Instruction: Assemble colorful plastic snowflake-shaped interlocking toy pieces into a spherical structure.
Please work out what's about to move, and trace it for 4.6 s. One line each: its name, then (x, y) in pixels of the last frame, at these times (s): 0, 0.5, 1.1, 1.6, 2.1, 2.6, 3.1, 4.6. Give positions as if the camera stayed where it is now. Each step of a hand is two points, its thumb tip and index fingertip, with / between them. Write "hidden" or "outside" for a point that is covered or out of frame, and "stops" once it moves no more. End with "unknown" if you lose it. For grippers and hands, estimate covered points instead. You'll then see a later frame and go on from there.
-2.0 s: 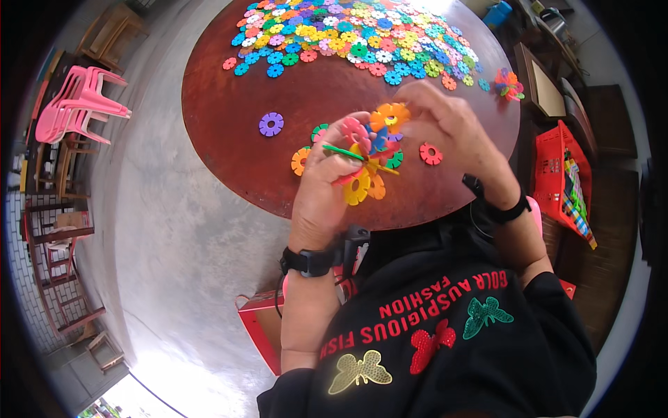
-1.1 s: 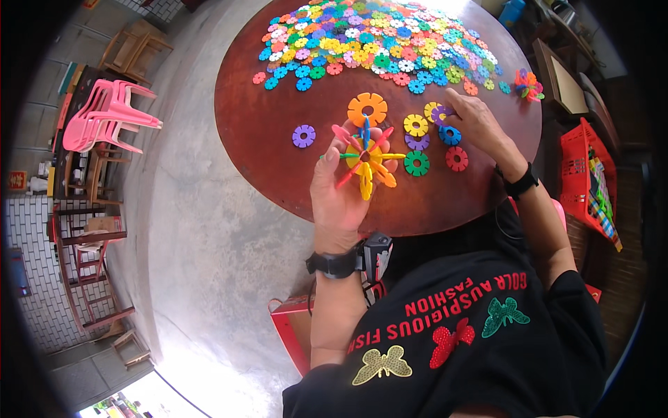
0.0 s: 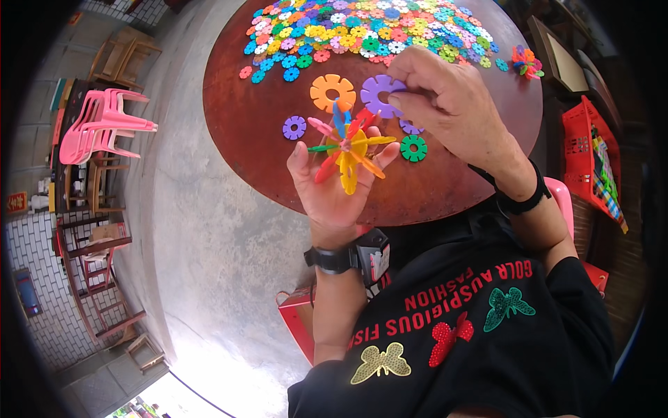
multicolored snowflake disc assembly: (355, 149) (364, 150) (366, 149) (374, 156) (373, 156) (381, 158) (378, 150) (366, 142)
purple snowflake disc: (382, 96) (410, 111) (423, 116) (428, 128) (428, 126) (425, 131) (412, 117) (369, 93)
right hand: (394, 93)/(406, 78) (423, 105)/(429, 94) (434, 116)/(441, 106) (436, 128)/(436, 112) (441, 120)/(433, 104) (433, 124)/(433, 113) (419, 115)/(418, 98) (434, 104)/(437, 95)

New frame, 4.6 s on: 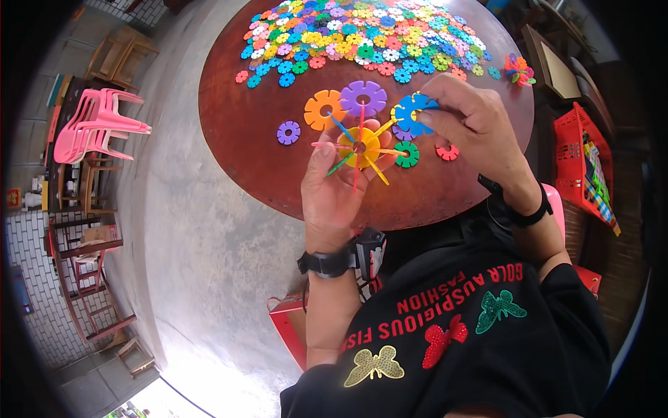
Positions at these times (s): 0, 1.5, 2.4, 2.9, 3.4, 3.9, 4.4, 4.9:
multicolored snowflake disc assembly: (359, 147) (382, 147) (351, 156) (333, 151) (344, 155) (351, 163) (360, 168) (380, 150)
purple snowflake disc: (363, 99) (392, 104) (322, 114) (298, 114) (308, 115) (319, 119) (328, 127) (347, 128)
blue snowflake disc: (415, 113) (419, 122) (359, 109) (332, 102) (346, 104) (360, 110) (370, 114) (377, 104)
white snowflake disc: hidden hidden (454, 111) (457, 115) (407, 111) (405, 131) (403, 133) (411, 113)
left hand: (323, 135)/(350, 112) (373, 152)/(375, 117) (273, 161)/(337, 112) (265, 171)/(313, 107) (303, 163)/(336, 99) (314, 182)/(333, 108) (332, 194)/(342, 113) (364, 168)/(345, 107)
right hand: (426, 110)/(429, 101) (427, 117)/(429, 102) (452, 98)/(444, 81) (461, 111)/(459, 96) (419, 108)/(412, 92) (415, 126)/(406, 115) (410, 130)/(412, 114) (418, 102)/(409, 97)

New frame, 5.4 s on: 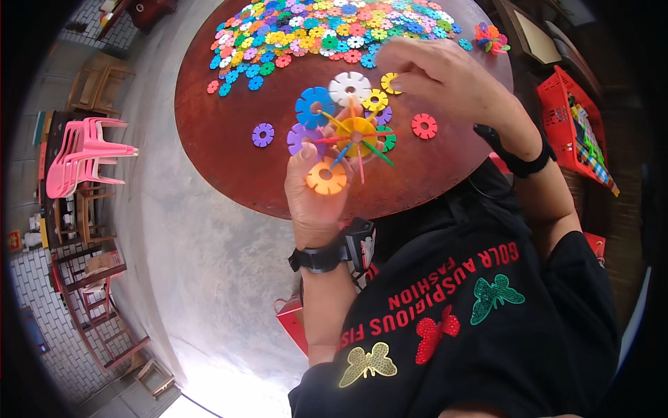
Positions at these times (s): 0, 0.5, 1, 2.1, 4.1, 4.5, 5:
multicolored snowflake disc assembly: (355, 137) (342, 134) (346, 140) (358, 145) (313, 131) (331, 136) (340, 140)
purple snowflake disc: (306, 142) (294, 151) (296, 152) (308, 156) (299, 174) (309, 181) (317, 183)
blue snowflake disc: (315, 108) (296, 113) (301, 114) (317, 117) (272, 154) (283, 153) (292, 150)
white snowflake disc: (350, 90) (327, 89) (336, 93) (356, 98) (268, 118) (287, 115) (301, 115)
red snowflake disc: (424, 126) (427, 128) (399, 94) (392, 104) (285, 91) (313, 91) (330, 94)
yellow snowflake disc: (375, 100) (375, 100) (375, 100) hidden (408, 102) (363, 89) (373, 99)
left hand: (307, 138)/(337, 105) (259, 144)/(313, 105) (268, 143)/(317, 104) (292, 146)/(331, 106) (258, 145)/(288, 110) (274, 144)/(307, 106) (295, 143)/(322, 124)
right hand: (396, 81)/(392, 61) (431, 130)/(427, 112) (409, 89)/(404, 73) (400, 99)/(403, 86) (415, 101)/(415, 83) (372, 81)/(375, 71) (372, 88)/(381, 84)

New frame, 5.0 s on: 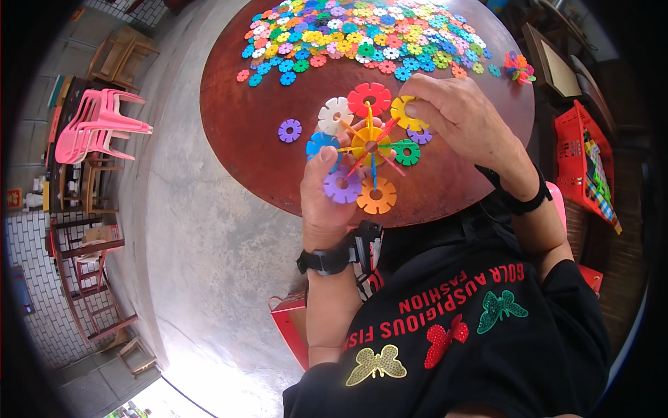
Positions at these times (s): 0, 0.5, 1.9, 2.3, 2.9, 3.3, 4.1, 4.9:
multicolored snowflake disc assembly: (371, 146) (372, 149) (339, 136) (339, 137) (361, 146) (362, 148) (369, 152) (326, 134)
purple snowflake disc: (343, 185) (344, 190) (352, 181) (355, 184) (364, 198) (363, 199) (372, 202) (370, 163)
blue snowflake disc: (323, 149) (321, 153) (315, 176) (317, 179) (330, 185) (328, 185) (339, 189) (337, 186)
white snowflake disc: (336, 116) (336, 121) (293, 146) (293, 150) (312, 150) (310, 150) (320, 151) (298, 177)
red snowflake disc: (369, 100) (372, 106) (297, 112) (297, 116) (322, 116) (322, 116) (335, 121) (274, 149)
yellow snowflake disc: (410, 112) (409, 118) (327, 89) (326, 92) (359, 98) (359, 99) (371, 106) (278, 109)
purple snowflake disc: (420, 134) (420, 134) (420, 134) (426, 138) (414, 109) (422, 106) (426, 114) (311, 84)
left hand: (328, 143)/(355, 128) (333, 150)/(354, 121) (276, 138)/(325, 103) (272, 142)/(326, 102) (289, 139)/(350, 106) (288, 140)/(354, 109) (319, 148)/(369, 119) (247, 161)/(308, 100)
right hand: (408, 101)/(416, 98) (406, 109)/(415, 101) (415, 117)/(408, 103) (435, 133)/(433, 118) (414, 107)/(413, 92) (412, 104)/(414, 93) (403, 113)/(413, 105) (450, 88)/(437, 72)

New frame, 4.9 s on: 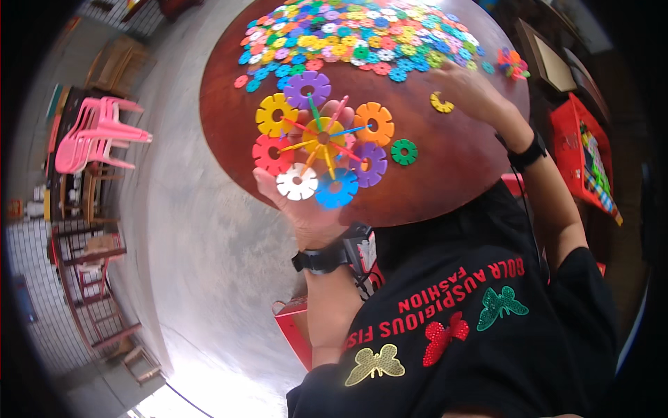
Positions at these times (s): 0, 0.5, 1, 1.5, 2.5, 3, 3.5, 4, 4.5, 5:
multicolored snowflake disc assembly: (324, 138) (334, 144) (347, 142) (355, 144) (247, 161) (235, 160) (292, 147) (313, 145) (317, 143) (321, 141)
purple snowflake disc: (367, 164) (369, 178) (380, 180) (387, 183) (290, 167) (273, 160) (333, 160) (358, 168) (361, 167) (361, 161)
blue snowflake disc: (336, 188) (338, 193) (346, 193) (353, 193) (273, 199) (261, 194) (311, 186) (328, 192) (328, 189) (329, 182)
white snowflake disc: (297, 181) (304, 180) (311, 176) (320, 177) (241, 205) (233, 206) (276, 188) (289, 183) (290, 180) (292, 172)
red snowflake disc: (273, 154) (287, 150) (297, 143) (307, 142) (215, 189) (207, 194) (252, 167) (266, 154) (271, 150) (276, 145)
yellow snowflake disc: (277, 115) (297, 115) (310, 109) (323, 109) (205, 157) (194, 166) (250, 135) (272, 119) (278, 117) (284, 116)
purple snowflake disc: (307, 90) (330, 97) (346, 95) (359, 98) (214, 124) (201, 135) (268, 110) (299, 99) (305, 98) (309, 99)
yellow snowflake disc: (441, 101) (433, 109) (393, 106) (402, 109) (246, 111) (228, 115) (304, 103) (339, 101) (344, 103) (345, 102)
green snowflake disc: (404, 152) (404, 152) (404, 152) (404, 152) (404, 152) (404, 152) (395, 129) (385, 116) (389, 120) (388, 121)
left hand: (248, 166)/(305, 105) (255, 163)/(312, 107) (268, 147)/(330, 104) (280, 147)/(331, 109) (196, 200)/(220, 131) (202, 182)/(212, 135) (245, 158)/(277, 115) (258, 154)/(290, 114) (264, 146)/(297, 110) (279, 141)/(303, 114)
right hand: (444, 88)/(431, 73) (437, 107)/(437, 97) (401, 99)/(397, 89) (409, 102)/(409, 95) (401, 76)/(394, 59) (420, 150)/(407, 137) (403, 130)/(404, 120) (401, 109)/(400, 99) (402, 114)/(402, 105) (401, 119)/(403, 107)

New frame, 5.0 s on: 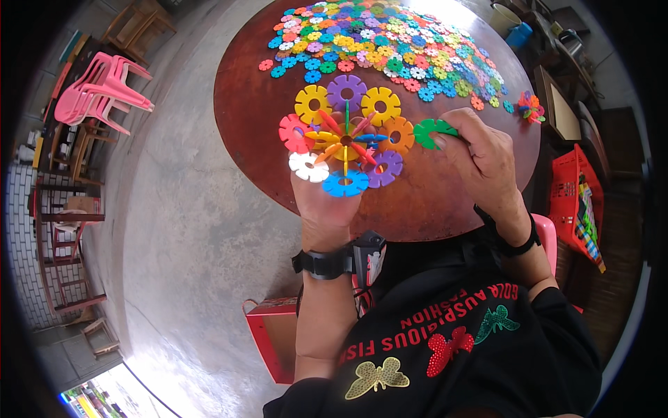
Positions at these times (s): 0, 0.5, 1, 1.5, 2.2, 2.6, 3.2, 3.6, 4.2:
multicolored snowflake disc assembly: (347, 139) (348, 140) (352, 143) (356, 148) (327, 137) (270, 136) (305, 137) (329, 139) (334, 138)
purple snowflake disc: (383, 168) (387, 173) (391, 177) (388, 184) (375, 152) (317, 120) (355, 138) (379, 147) (383, 146)
blue snowflake disc: (345, 183) (350, 187) (353, 190) (354, 195) (346, 180) (308, 151) (344, 171) (364, 177) (366, 173)
white snowflake disc: (309, 165) (313, 170) (315, 171) (318, 174) (304, 177) (272, 171) (301, 182) (323, 183) (328, 180)
red snowflake disc: (299, 133) (300, 133) (304, 133) (308, 137) (277, 149) (236, 164) (266, 165) (289, 161) (294, 161)
yellow snowflake disc: (314, 104) (316, 103) (322, 103) (329, 106) (282, 114) (223, 136) (255, 128) (282, 123) (287, 123)
purple snowflake disc: (347, 93) (350, 93) (357, 95) (364, 101) (309, 91) (237, 109) (275, 98) (305, 95) (308, 96)
yellow snowflake disc: (380, 106) (383, 108) (389, 112) (394, 120) (347, 93) (266, 95) (310, 92) (341, 94) (345, 93)
green snowflake disc: (434, 133) (436, 135) (437, 144) (428, 153) (392, 107) (311, 77) (363, 91) (391, 101) (396, 99)
pink snowflake disc: (361, 149) (361, 149) (361, 149) (361, 149) (361, 149) (361, 149) (404, 143) (411, 146) (411, 146)
left hand: (303, 130)/(334, 107) (296, 129)/(332, 106) (298, 131)/(337, 108) (308, 132)/(347, 116) (269, 135)/(322, 102) (221, 152)/(256, 104) (238, 155)/(284, 106) (280, 140)/(309, 106) (289, 141)/(324, 107)
right hand: (438, 135)/(443, 123) (443, 137)/(443, 124) (438, 149)/(447, 141) (434, 157)/(447, 152) (406, 105)/(402, 90) (388, 151)/(369, 143) (410, 143)/(409, 135) (420, 146)/(425, 137) (414, 148)/(424, 140)

